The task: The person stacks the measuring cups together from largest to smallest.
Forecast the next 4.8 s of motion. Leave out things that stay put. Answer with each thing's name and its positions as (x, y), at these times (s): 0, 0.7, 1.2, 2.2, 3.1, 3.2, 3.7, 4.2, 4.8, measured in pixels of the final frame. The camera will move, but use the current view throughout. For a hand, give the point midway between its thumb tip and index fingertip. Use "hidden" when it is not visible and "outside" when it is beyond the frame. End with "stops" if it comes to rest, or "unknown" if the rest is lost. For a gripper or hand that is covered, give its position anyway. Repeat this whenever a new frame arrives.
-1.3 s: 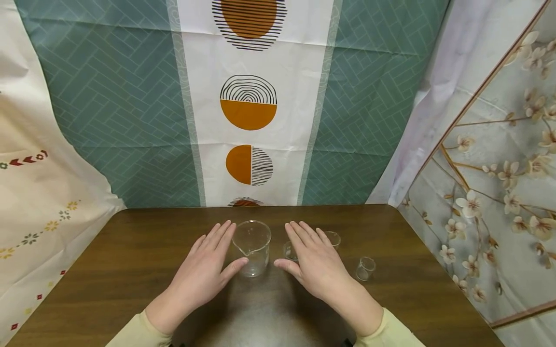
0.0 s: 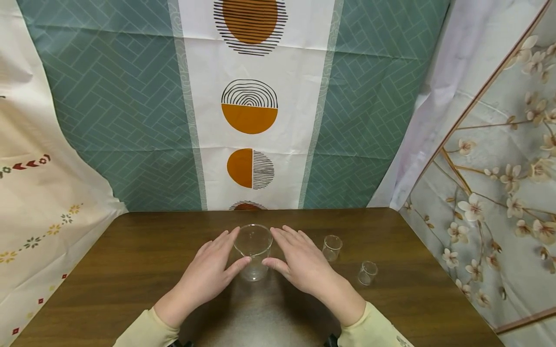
large glass beaker: (254, 252) (255, 256) (254, 266) (254, 276) stops
left hand: (241, 245) (244, 246) (244, 252) (247, 265) (250, 269) stops
right hand: (265, 246) (263, 250) (260, 255) (258, 262) unknown

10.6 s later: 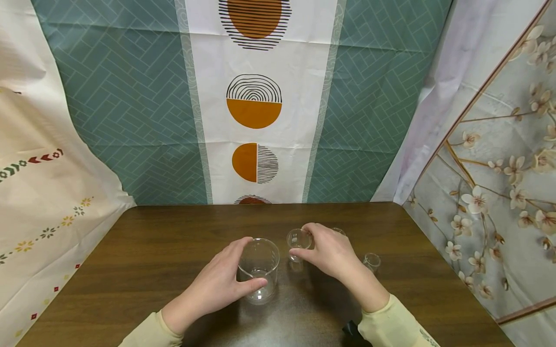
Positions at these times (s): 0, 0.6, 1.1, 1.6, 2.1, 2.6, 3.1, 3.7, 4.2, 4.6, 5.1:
medium glass beaker: (299, 245) (298, 241) (299, 239) (297, 238) (296, 238) (294, 238) (289, 238) (279, 237) (271, 242) (267, 246) (263, 253)
right hand: (295, 243) (295, 239) (294, 237) (293, 237) (290, 238) (289, 238) (283, 237) (273, 236) (266, 241) (262, 246) (259, 254)

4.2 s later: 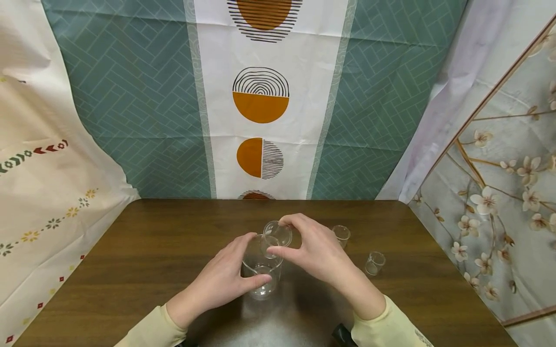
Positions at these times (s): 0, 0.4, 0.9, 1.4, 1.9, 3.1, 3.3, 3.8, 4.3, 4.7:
medium glass beaker: (277, 239) (273, 244) (268, 251) (264, 254) (262, 256) (260, 261) (260, 261) (259, 264) (259, 268) (259, 270)
right hand: (271, 238) (267, 243) (264, 251) (259, 255) (257, 255) (254, 261) (254, 263) (255, 264) stops

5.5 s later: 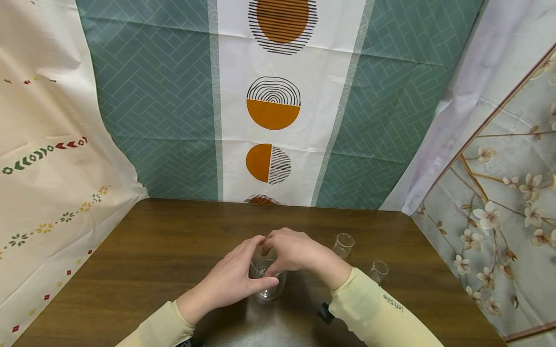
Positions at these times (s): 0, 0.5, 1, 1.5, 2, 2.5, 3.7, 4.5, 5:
right hand: (263, 270) (263, 264) (265, 257) (267, 250) (273, 243) (285, 239) (321, 240) (338, 243) (346, 252)

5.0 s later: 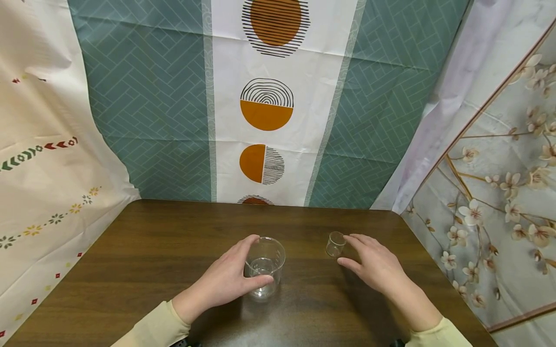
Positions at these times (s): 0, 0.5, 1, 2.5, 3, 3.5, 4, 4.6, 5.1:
right hand: (338, 250) (340, 255) (340, 257) (339, 260) (344, 261) (344, 252) (341, 243) (336, 239) (334, 237)

